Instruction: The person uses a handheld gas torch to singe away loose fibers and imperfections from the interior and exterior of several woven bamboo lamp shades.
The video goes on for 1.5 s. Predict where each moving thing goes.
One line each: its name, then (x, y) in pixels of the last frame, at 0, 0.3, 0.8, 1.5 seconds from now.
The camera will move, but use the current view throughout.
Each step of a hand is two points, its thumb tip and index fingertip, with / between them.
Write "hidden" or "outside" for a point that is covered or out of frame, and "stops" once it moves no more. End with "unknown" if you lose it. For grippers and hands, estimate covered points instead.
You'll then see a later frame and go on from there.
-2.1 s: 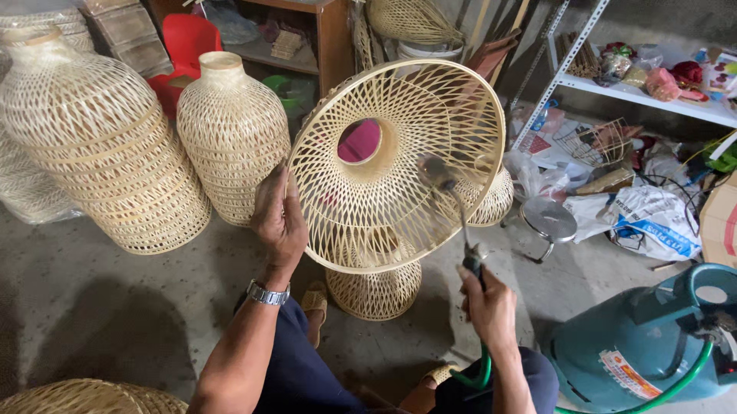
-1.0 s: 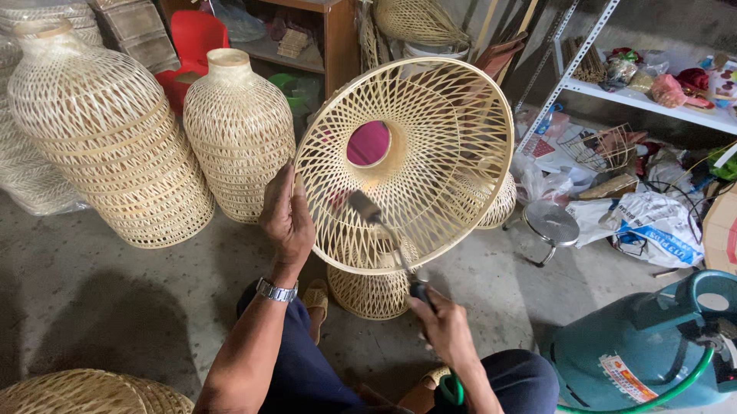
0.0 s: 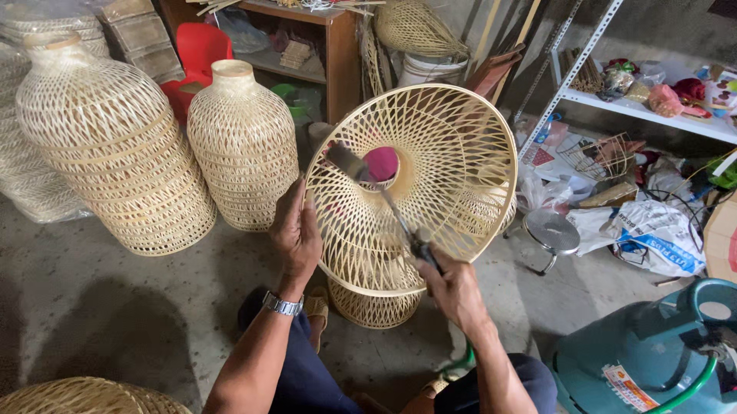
gas torch with green hose: (401, 222) (438, 263) (456, 248) (404, 215)
woven bamboo lamp shade: (409, 190) (399, 189) (389, 209) (408, 281)
left hand: (309, 202)/(301, 180) (303, 202)/(296, 181) (303, 216)/(298, 198) (383, 290)/(381, 267)
right hand: (427, 261)/(436, 242) (444, 301)/(450, 296) (455, 288)/(457, 288) (403, 262)/(395, 265)

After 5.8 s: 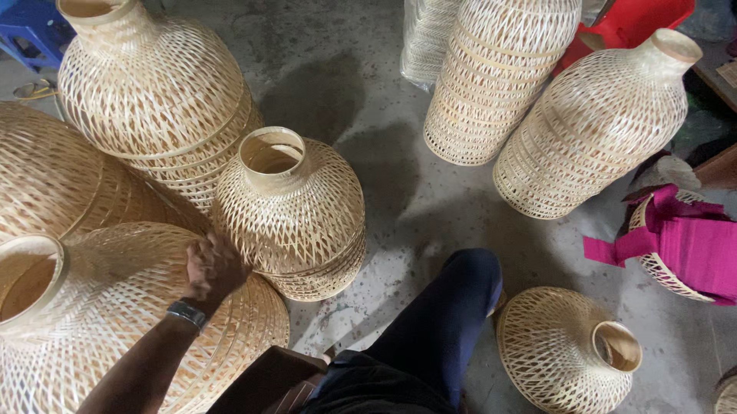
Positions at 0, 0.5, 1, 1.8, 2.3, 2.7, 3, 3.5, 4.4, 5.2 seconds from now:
gas torch with green hose: hidden hidden hidden outside (649, 380) (640, 388) (672, 388) (631, 353) (698, 382) (618, 376)
woven bamboo lamp shade: (288, 201) (288, 201) (299, 198) (361, 198) stops
left hand: (258, 268)/(222, 231) (304, 220)/(243, 183) (300, 177)/(293, 177) (511, 260)/(523, 237) (581, 288)/(581, 275) (587, 285)/(584, 274) (589, 287)/(587, 275) (584, 284)/(586, 274) stops

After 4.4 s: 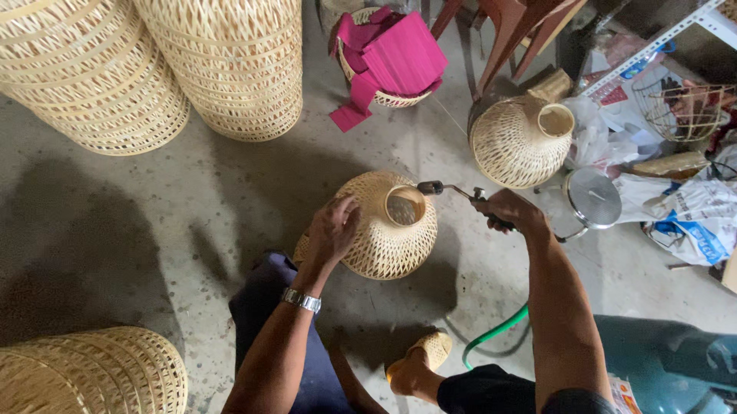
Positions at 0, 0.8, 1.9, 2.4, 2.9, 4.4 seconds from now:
gas torch with green hose: (468, 195) (432, 241) (548, 217) (541, 216) (537, 222) (489, 282)
woven bamboo lamp shade: (387, 224) (387, 224) (380, 226) (366, 228) (372, 221) (369, 92)
left hand: (359, 207)/(353, 194) (358, 204)/(351, 192) (404, 223)/(398, 222) (403, 218)/(392, 211) (396, 210)/(382, 217) (303, 107)/(322, 112)
right hand: (473, 203)/(488, 220) (445, 254)/(459, 260) (533, 247)/(524, 259) (532, 246)/(526, 253) (528, 248)/(523, 254) (477, 323)/(474, 312)

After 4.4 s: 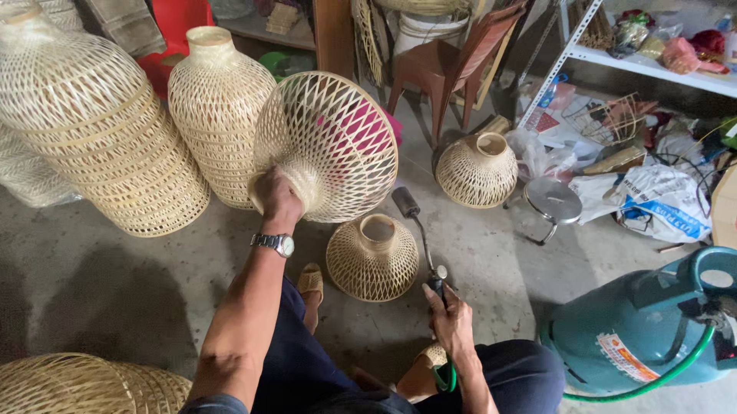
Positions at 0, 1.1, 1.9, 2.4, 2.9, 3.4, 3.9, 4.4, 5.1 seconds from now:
gas torch with green hose: (428, 259) (397, 261) (424, 256) (418, 258) (423, 257) (402, 260) (415, 255) (434, 246) (404, 255)
woven bamboo lamp shade: (325, 149) (327, 151) (321, 159) (320, 165) stops
left hand: (268, 159)/(284, 163) (276, 171)/(285, 167) (265, 180)/(276, 176) (272, 182)/(278, 177) (273, 185)/(276, 178) (273, 185)/(278, 180) (269, 188)/(273, 184) (279, 193)/(276, 185) (283, 193)/(281, 183)
right hand: (424, 292)/(426, 288) (406, 298)/(407, 298) (426, 287)/(428, 292) (418, 293)/(419, 293) (426, 287)/(427, 297) (409, 298)/(409, 295) (416, 293)/(417, 287) (434, 279)/(437, 290) (406, 293)/(408, 298)

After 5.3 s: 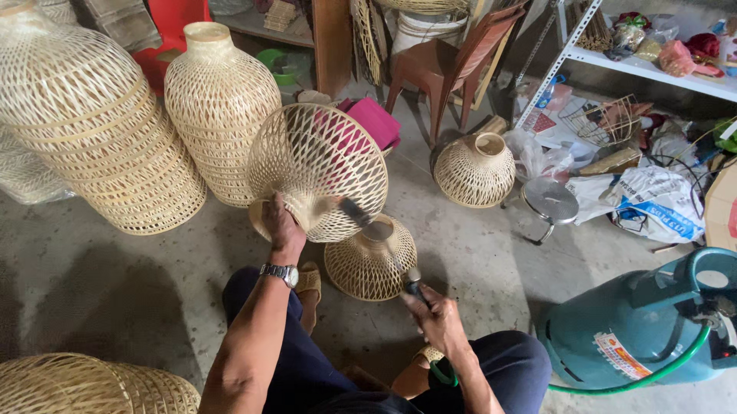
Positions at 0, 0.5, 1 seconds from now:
gas torch with green hose: (397, 262) (418, 251) (408, 256)
left hand: (273, 194)/(277, 187) (275, 190)/(276, 183) (296, 193)/(289, 185)
right hand: (406, 299)/(404, 290) (420, 290)/(422, 291) (421, 288)/(423, 295)

